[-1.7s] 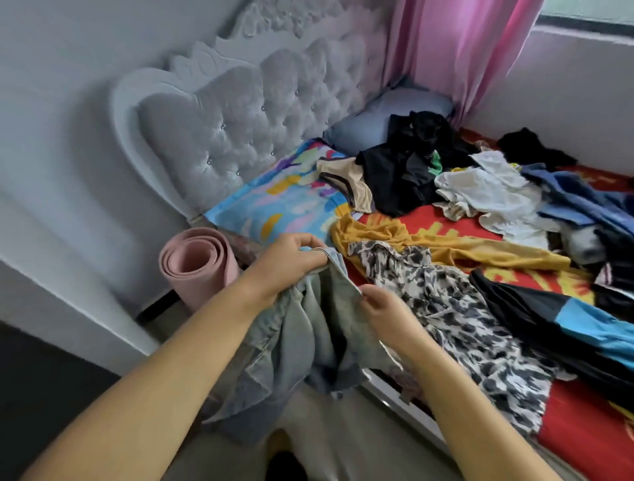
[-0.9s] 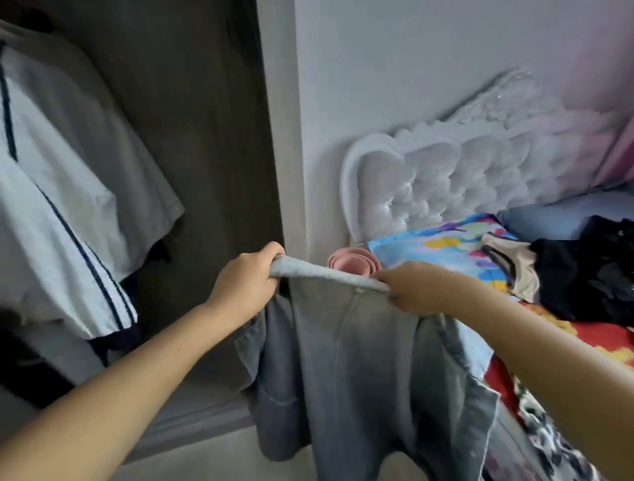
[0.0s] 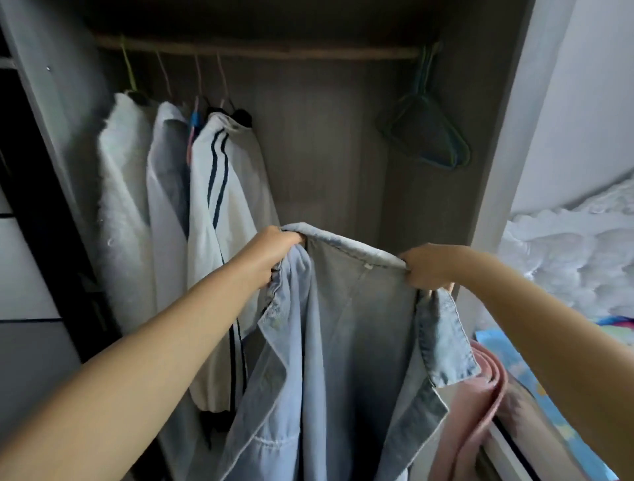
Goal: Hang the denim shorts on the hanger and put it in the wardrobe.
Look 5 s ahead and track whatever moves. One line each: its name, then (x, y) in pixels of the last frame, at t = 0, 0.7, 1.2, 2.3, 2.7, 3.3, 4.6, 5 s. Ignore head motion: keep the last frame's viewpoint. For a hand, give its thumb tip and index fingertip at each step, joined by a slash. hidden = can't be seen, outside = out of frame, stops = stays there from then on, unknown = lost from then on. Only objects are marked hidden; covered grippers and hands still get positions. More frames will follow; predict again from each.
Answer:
light blue denim vest: (342, 362) (321, 241) (307, 243) (281, 294) (284, 340) (305, 339) (317, 340) (309, 313)
blue wire hanger: hidden hidden (389, 109) (322, 222) (339, 315) (327, 301) (311, 262) (302, 238)
left hand: (300, 243)/(300, 245) (315, 167)/(324, 169) (302, 171)/(309, 175) (281, 226)/(283, 227) (285, 256)/(281, 260) (315, 288)/(311, 287) (290, 258)/(274, 262) (275, 236)/(266, 246)
right hand: (415, 275)/(401, 276) (432, 103)/(431, 95) (417, 95)/(420, 94) (333, 244)/(332, 238) (350, 302)/(339, 304) (325, 286)/(316, 287) (388, 289)/(380, 293) (346, 248)/(357, 228)

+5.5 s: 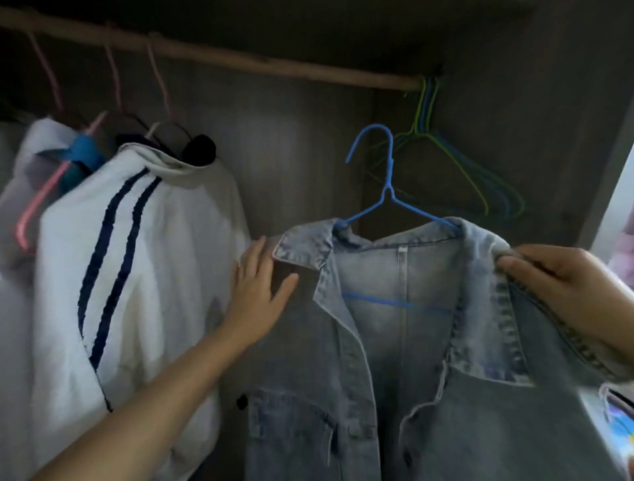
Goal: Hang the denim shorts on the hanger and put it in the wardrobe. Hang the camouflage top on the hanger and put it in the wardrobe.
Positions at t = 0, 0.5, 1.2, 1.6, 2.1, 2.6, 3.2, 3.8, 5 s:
light blue denim vest: (396, 367) (336, 257) (244, 308) (248, 298) stops
blue wire hanger: (391, 238) (285, 122) (233, 129) stops
left hand: (295, 271)/(277, 242) (328, 191)/(326, 177) (220, 218)/(214, 206) (387, 267)/(397, 257) outside outside outside outside outside
right hand: (496, 257)/(493, 270) (336, 118)/(324, 145) (264, 177)/(259, 184) (409, 284)/(399, 274) outside unknown

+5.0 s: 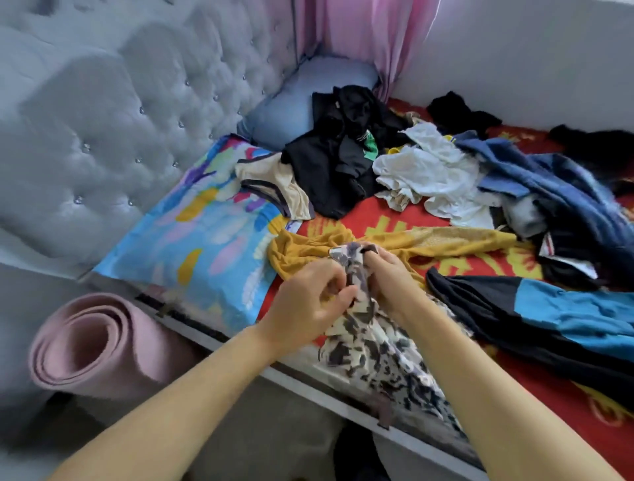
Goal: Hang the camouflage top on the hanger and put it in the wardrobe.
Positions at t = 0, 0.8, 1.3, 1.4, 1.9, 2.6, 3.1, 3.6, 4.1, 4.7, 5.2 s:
camouflage print top: (381, 347) (308, 397) outside outside hidden hidden hidden hidden hidden hidden hidden
left hand: (356, 284)/(343, 285) (283, 299)/(300, 297) outside unknown
right hand: (357, 258)/(345, 257) (434, 348)/(418, 365) (264, 429)/(241, 438) outside unknown

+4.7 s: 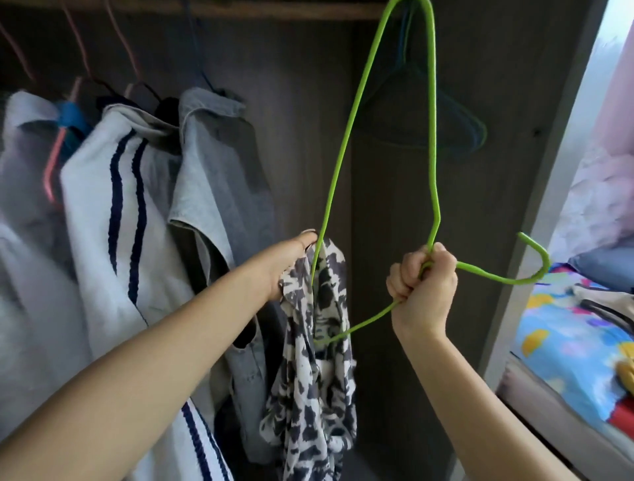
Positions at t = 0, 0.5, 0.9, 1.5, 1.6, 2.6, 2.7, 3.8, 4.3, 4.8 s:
camouflage print top: (312, 367) (353, 362) (423, 405) (396, 398) (398, 403) (372, 350) (373, 336) (326, 198) (282, 237) (273, 222)
lime green hanger: (386, 233) (385, 287) (416, 298) (434, 320) (439, 323) (353, 245) (351, 234) (274, 50) (246, 78) (246, 78)
left hand: (320, 235)/(325, 257) (278, 229)/(276, 238) (357, 270)/(364, 273) (379, 277)/(373, 283) (382, 276)/(373, 282) (297, 242)/(303, 237) (298, 230)/(303, 229) (308, 134)/(309, 136) (252, 175)/(245, 167) (390, 277)/(391, 257)
right hand: (430, 246)/(418, 278) (417, 263)/(422, 313) (413, 265)/(435, 307) (485, 388)/(488, 396) (487, 414)/(492, 417) (461, 265)/(456, 252) (456, 244)/(466, 234) (307, 49)/(309, 76) (285, 105)/(283, 122) (432, 264)/(427, 272)

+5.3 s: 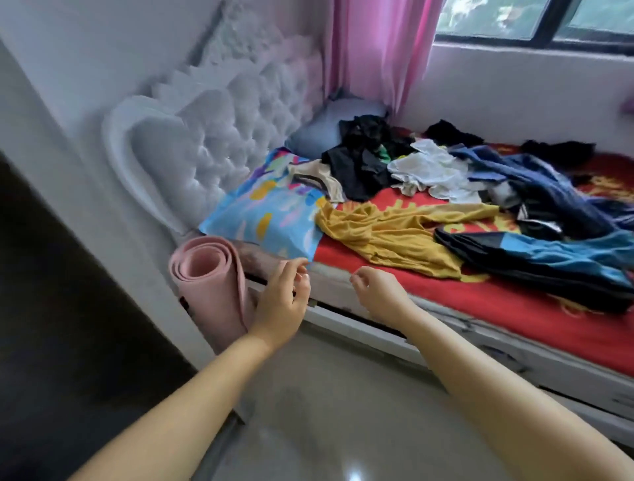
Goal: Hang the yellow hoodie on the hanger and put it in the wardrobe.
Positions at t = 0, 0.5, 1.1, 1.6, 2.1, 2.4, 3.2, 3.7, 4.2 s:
yellow hoodie: (391, 236) (391, 236) (391, 236) (383, 240) (385, 236) (382, 224) (420, 261) (310, 459) outside
left hand: (306, 274)/(309, 264) (383, 258)/(385, 251) (343, 223)/(341, 225) (338, 226)/(337, 229) (357, 232)/(363, 228) (366, 221)/(377, 219) (360, 207)/(367, 199) (285, 331)/(303, 333) outside
right hand: (356, 275)/(356, 287) (441, 271)/(434, 277) (389, 237)/(389, 242) (366, 230)/(377, 232) (388, 220)/(377, 237) (385, 212)/(381, 216) (394, 201)/(400, 203) (337, 402)/(328, 385) (197, 322)/(165, 337)

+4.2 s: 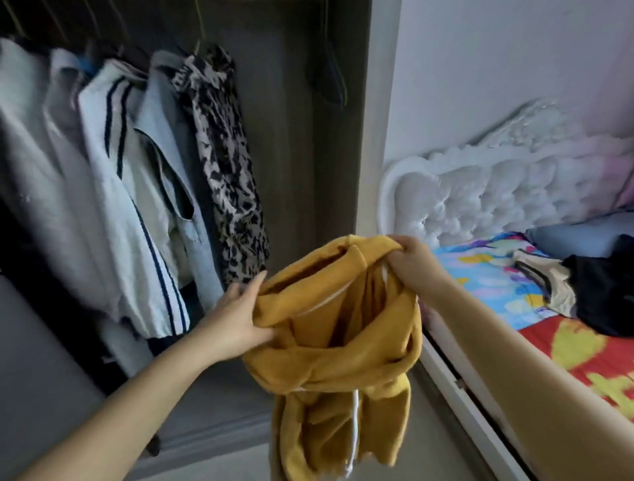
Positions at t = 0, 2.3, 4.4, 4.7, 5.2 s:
yellow hoodie: (342, 347) (242, 185) (307, 253) (300, 240) (256, 207)
blue wire hanger: (330, 71) (315, 84) (316, 222) (316, 200) (308, 165)
left hand: (286, 328)/(270, 271) (238, 153)/(247, 156) (300, 213)/(311, 211) (295, 205)/(298, 207) (256, 142)/(265, 154)
right hand: (382, 246)/(366, 246) (316, 102)/(317, 99) (315, 215)/(326, 232) (310, 186)/(304, 197) (312, 172)/(326, 180)

